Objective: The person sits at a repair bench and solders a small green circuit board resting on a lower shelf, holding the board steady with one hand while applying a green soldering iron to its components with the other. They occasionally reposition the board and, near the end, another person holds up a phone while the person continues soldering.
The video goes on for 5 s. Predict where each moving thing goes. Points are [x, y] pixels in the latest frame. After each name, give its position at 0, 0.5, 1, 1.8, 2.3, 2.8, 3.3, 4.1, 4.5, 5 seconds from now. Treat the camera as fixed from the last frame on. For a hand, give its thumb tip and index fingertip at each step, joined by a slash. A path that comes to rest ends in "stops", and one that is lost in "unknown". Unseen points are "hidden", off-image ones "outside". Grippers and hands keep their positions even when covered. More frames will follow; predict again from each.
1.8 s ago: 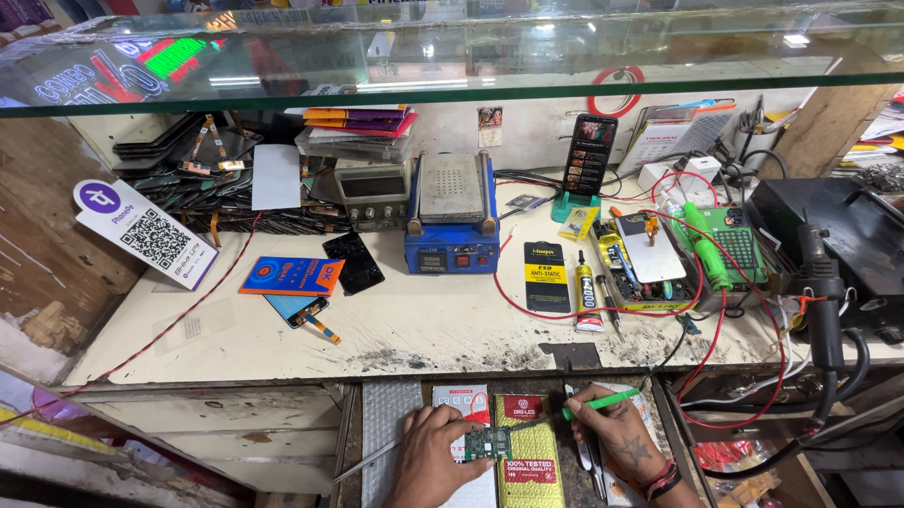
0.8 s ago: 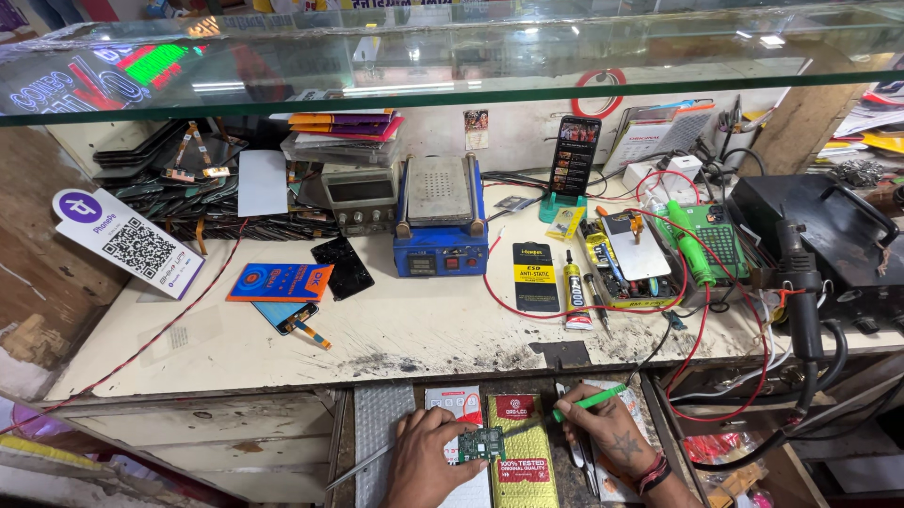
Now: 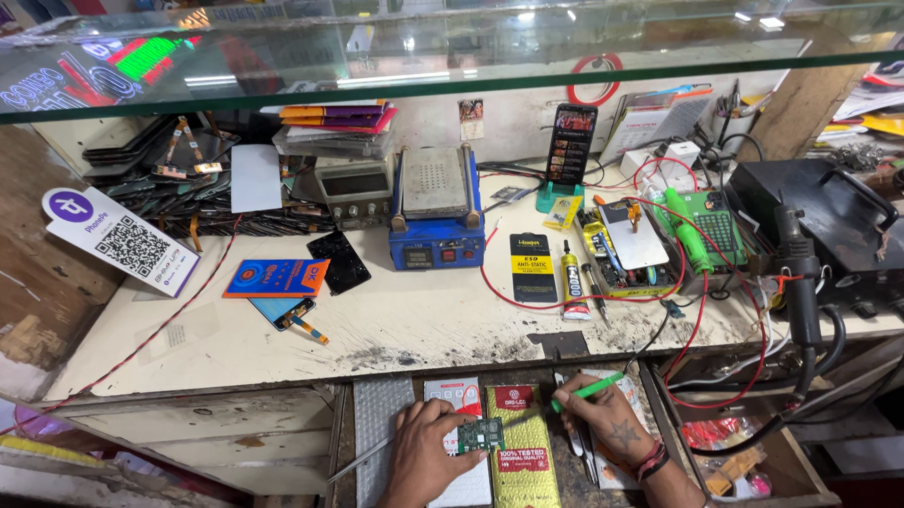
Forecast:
small green circuit board: [479, 435] [479, 441] [485, 457] [486, 457] [482, 444] [481, 438] stops
slim green soldering iron: [576, 395] [580, 398] [589, 419] [589, 416] [581, 404] [580, 397] stops
left hand: [482, 461]/[468, 421] [482, 463]/[469, 422] [487, 481]/[473, 441] [488, 485]/[474, 443] [485, 468]/[475, 429] stops
right hand: [555, 391]/[556, 397] [559, 394]/[560, 401] [577, 419]/[576, 420] [576, 416]/[575, 418] [561, 399]/[559, 404] [560, 389]/[557, 396] stops

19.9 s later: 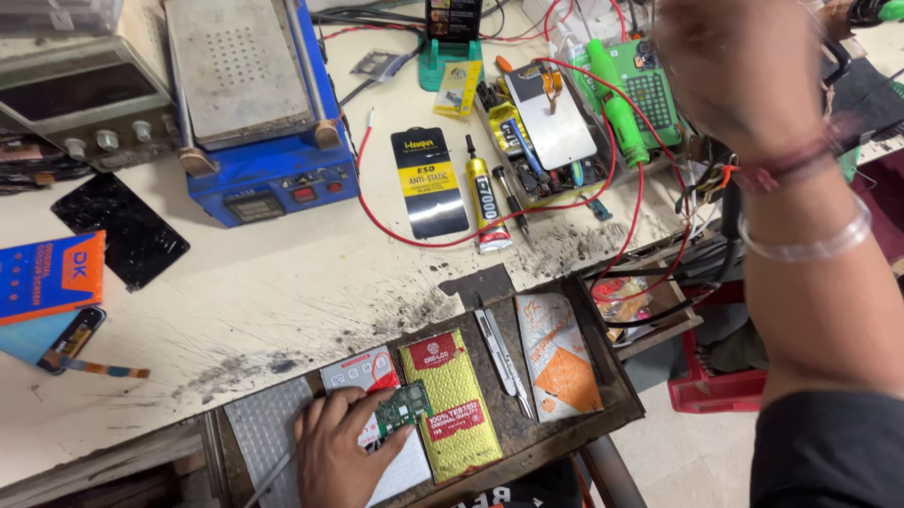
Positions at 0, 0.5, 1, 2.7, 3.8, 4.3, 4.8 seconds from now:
right hand: [652, 31]/[651, 14] [551, 37]/[523, 21] [576, 24]/[540, 5] [553, 3]/outside unknown

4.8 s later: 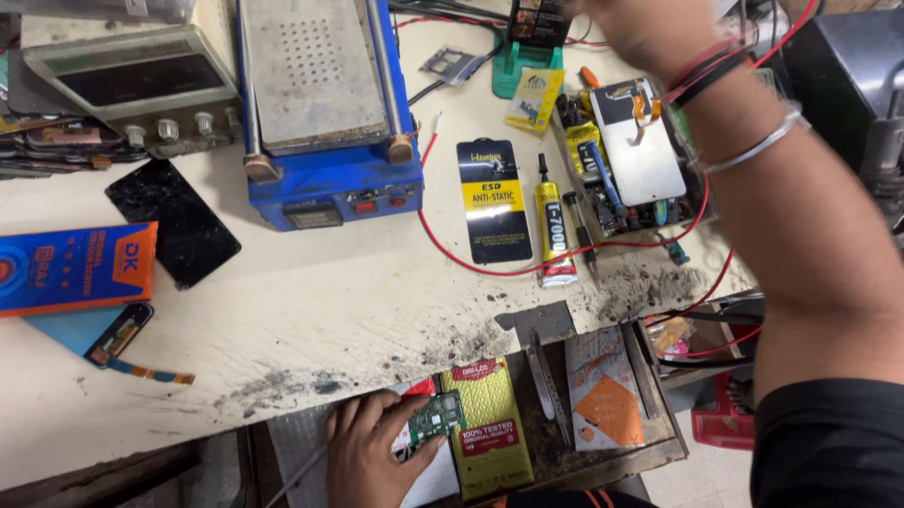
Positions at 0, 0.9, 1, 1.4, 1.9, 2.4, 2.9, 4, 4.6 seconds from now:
black smartphone with lit screen: [538, 20] [538, 20] [538, 20] outside outside outside outside outside outside
red charging cable with white plug: [600, 246] [586, 250] [591, 244] [573, 251] [569, 250] [576, 259] [576, 263] [581, 247] [581, 247]
left hand: [438, 445]/[423, 395] [498, 256]/[498, 236] [539, 115]/[529, 84] outside outside outside outside outside outside

